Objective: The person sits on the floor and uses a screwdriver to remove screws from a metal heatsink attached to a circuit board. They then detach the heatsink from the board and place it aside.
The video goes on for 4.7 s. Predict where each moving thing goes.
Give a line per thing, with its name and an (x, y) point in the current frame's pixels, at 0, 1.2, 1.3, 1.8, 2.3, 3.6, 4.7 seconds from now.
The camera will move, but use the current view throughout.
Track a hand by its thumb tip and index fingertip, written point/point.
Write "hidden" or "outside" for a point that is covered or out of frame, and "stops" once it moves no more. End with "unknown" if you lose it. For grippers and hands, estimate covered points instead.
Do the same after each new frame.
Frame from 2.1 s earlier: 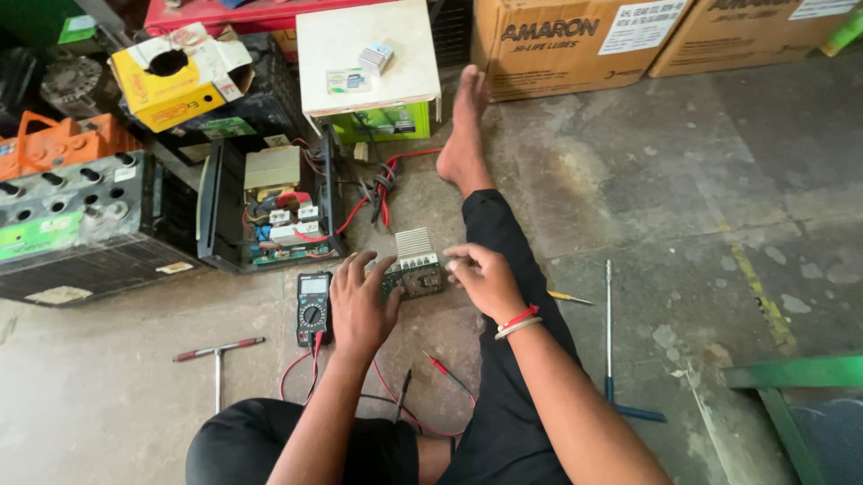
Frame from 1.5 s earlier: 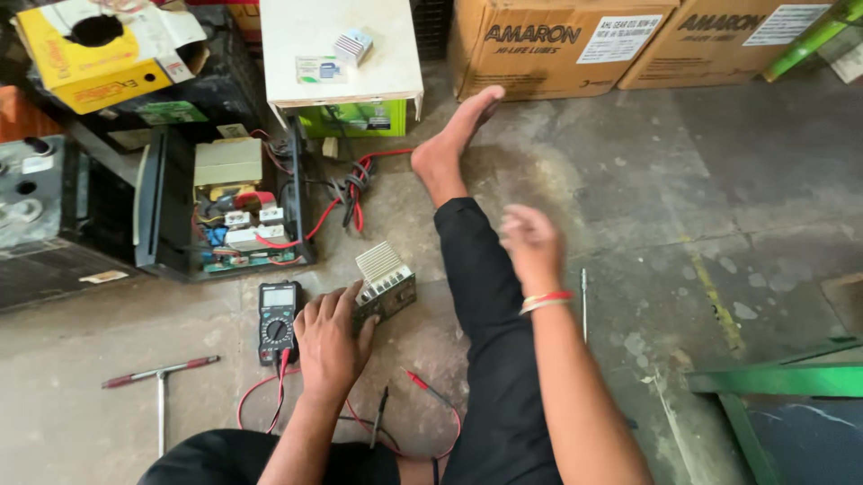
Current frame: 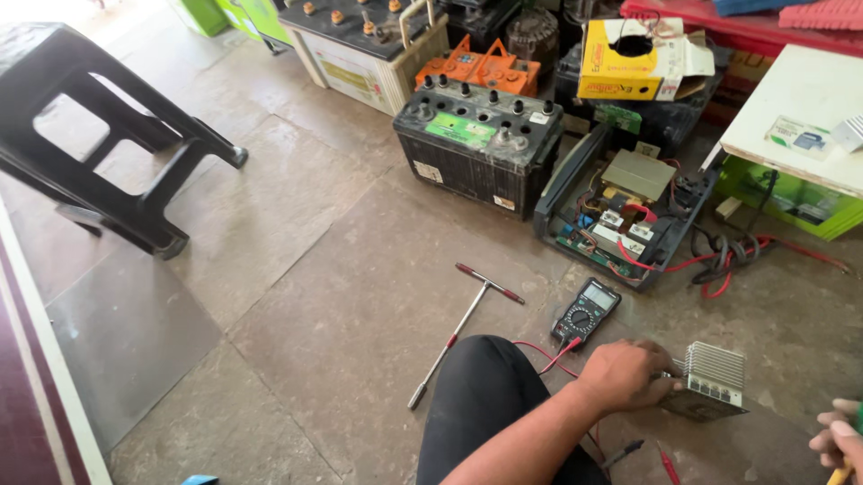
circuit board with metal heatsinks: (701, 381) (699, 389) (703, 389) (702, 392) (705, 392) (705, 387) (703, 400)
green-handled screwdriver with yellow shaft: (847, 465) outside outside outside outside outside (809, 407)
left hand: (676, 388)/(668, 374) (721, 433)/(713, 351) (726, 435)/(713, 352) (739, 431)/(713, 356) (735, 424)/(716, 358) (722, 417)/(715, 354) (717, 433)/(708, 357)
right hand: (834, 411)/(834, 399) outside outside outside outside outside outside

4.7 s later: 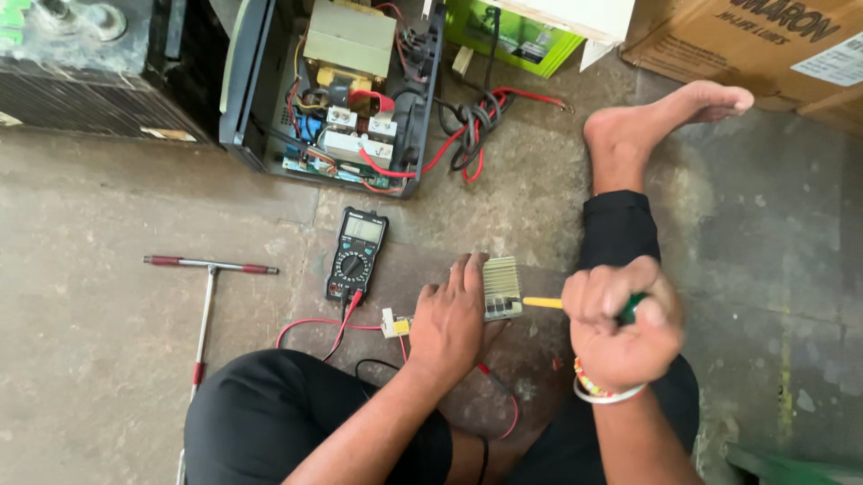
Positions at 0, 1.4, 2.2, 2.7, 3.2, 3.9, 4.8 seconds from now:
green-handled screwdriver with yellow shaft: (573, 304) (589, 325) (604, 322) (600, 316) (601, 322) (614, 335) hidden
left hand: (501, 321)/(475, 251) (505, 332)/(483, 259) (506, 334)/(486, 259) (508, 330)/(486, 255) (506, 330)/(487, 256) (507, 330)/(488, 255) (498, 313)/(492, 288)
right hand: (659, 302)/(619, 300) (687, 350)/(610, 349) (735, 340)/(643, 334) (744, 325)/(642, 331) (739, 332)/(634, 343) (795, 352)/(664, 351) (565, 290)/(483, 291)

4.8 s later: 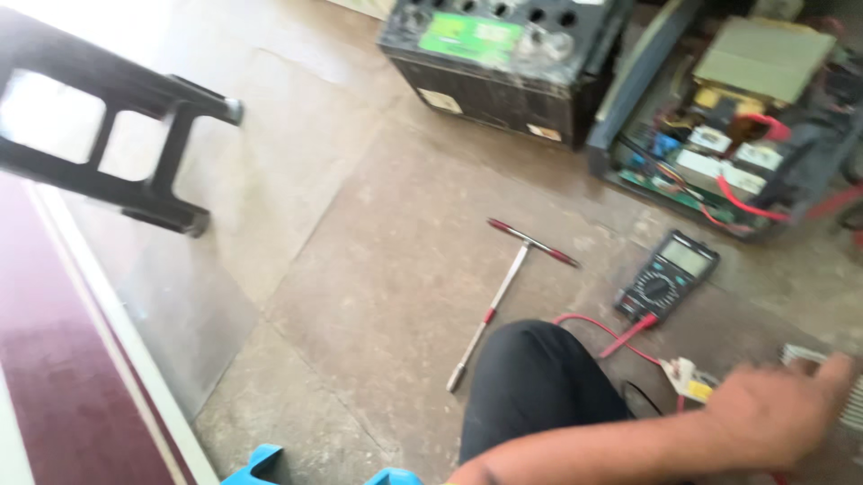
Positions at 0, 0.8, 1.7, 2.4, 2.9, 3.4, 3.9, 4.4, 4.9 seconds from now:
circuit board with metal heatsinks: (796, 380) (769, 371) (782, 388) outside outside (805, 422) (811, 416) (849, 418) (848, 417)
left hand: (818, 415)/(821, 380) (793, 402)/(799, 338) (849, 418)/(857, 386) outside outside (786, 397)/(779, 351) (792, 419)/(794, 359) (841, 459)/(857, 396) (844, 457)/(860, 394)
right hand: outside/(824, 370) outside outside outside outside outside outside outside outside

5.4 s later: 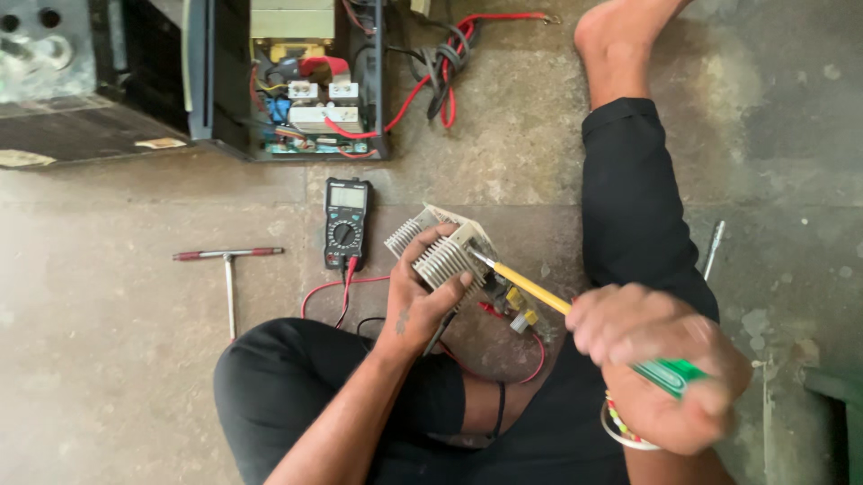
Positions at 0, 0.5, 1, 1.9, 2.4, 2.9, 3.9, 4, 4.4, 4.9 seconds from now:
circuit board with metal heatsinks: (456, 261) (438, 290) (546, 443) (523, 296) (483, 234) (474, 218) (477, 383) outside (530, 451) (447, 193)
green-handled screwdriver with yellow shaft: (577, 317) (583, 395) (693, 454) (727, 422) (664, 311) (654, 268) outside outside outside (636, 268)
left hand: (466, 278)/(457, 233) (471, 335)/(460, 288) outside (566, 351)/(581, 287) (511, 250)/(506, 199) (501, 225)/(493, 181) (528, 388)/(488, 304) outside/(530, 403) (665, 480)/(622, 342) (497, 221)/(491, 162)
right hand: (718, 394)/(615, 350) (651, 466)/(630, 414) outside/(698, 457) (764, 469)/(748, 413) (671, 342)/(679, 302) (649, 291)/(666, 238) outside outside outside (661, 291)/(658, 263)

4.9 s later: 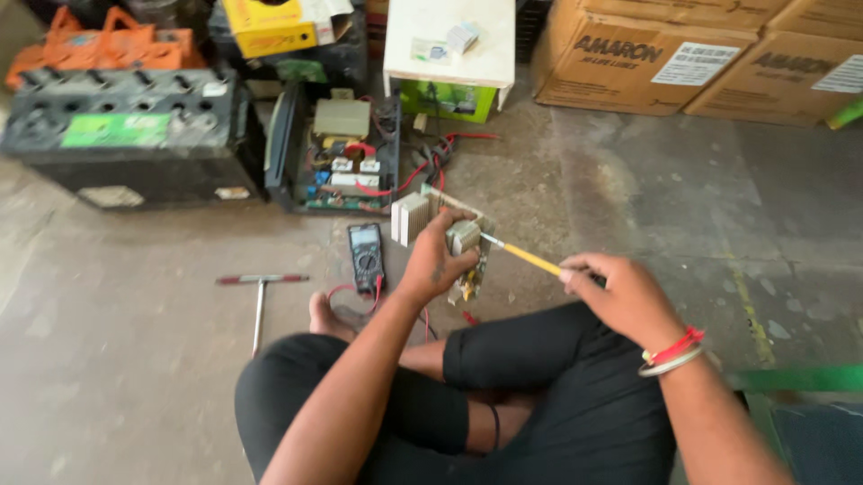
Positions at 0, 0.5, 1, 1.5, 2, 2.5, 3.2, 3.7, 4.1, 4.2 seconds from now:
circuit board with metal heatsinks: (445, 234) (438, 233) (444, 242) (441, 242) (438, 244) (443, 242) (455, 251) stops
green-handled screwdriver with yellow shaft: (553, 268) (540, 269) (524, 274) (511, 276) (510, 273) (531, 247) (554, 274) stops
left hand: (474, 250)/(470, 218) (469, 257)/(464, 225) (478, 269)/(473, 235) (479, 269)/(468, 234) (476, 269)/(467, 235) (477, 265)/(464, 238) (493, 274)/(475, 251) stops
right hand: (566, 276)/(565, 268) (546, 278)/(545, 273) (522, 274)/(528, 281) (510, 279)/(510, 278) (505, 277)/(512, 274) (523, 250)/(522, 243) (524, 265)/(521, 261) (524, 267)/(524, 264) stops

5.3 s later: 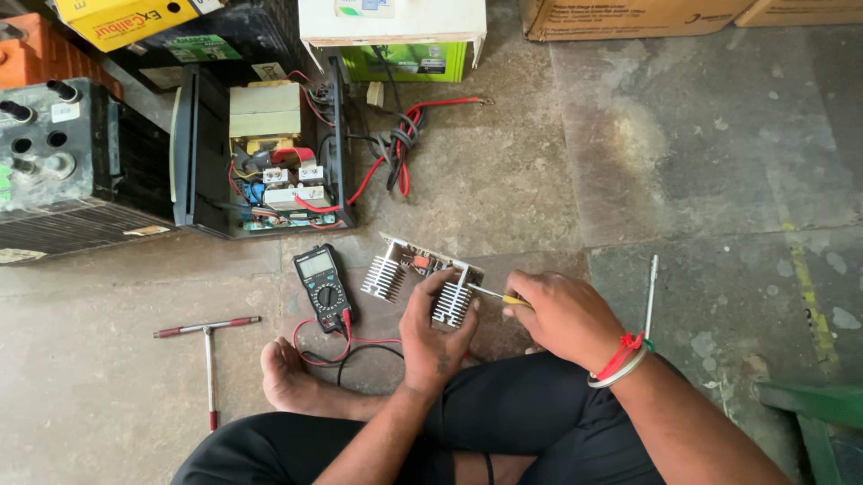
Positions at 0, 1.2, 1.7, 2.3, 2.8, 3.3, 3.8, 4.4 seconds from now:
circuit board with metal heatsinks: (422, 280) (434, 258) (408, 250) (413, 245) (418, 239) (401, 244) (397, 257) (416, 257)
green-handled screwdriver with yellow shaft: (529, 304) hidden hidden (525, 214) (527, 213) (540, 221) (516, 320) (529, 337)
left hand: (475, 302)/(448, 271) (482, 293)/(463, 260) (453, 268)/(431, 244) (457, 264)/(437, 242) (470, 269)/(448, 240) (441, 245)/(418, 223) (442, 268)/(416, 241) (457, 277)/(435, 247)

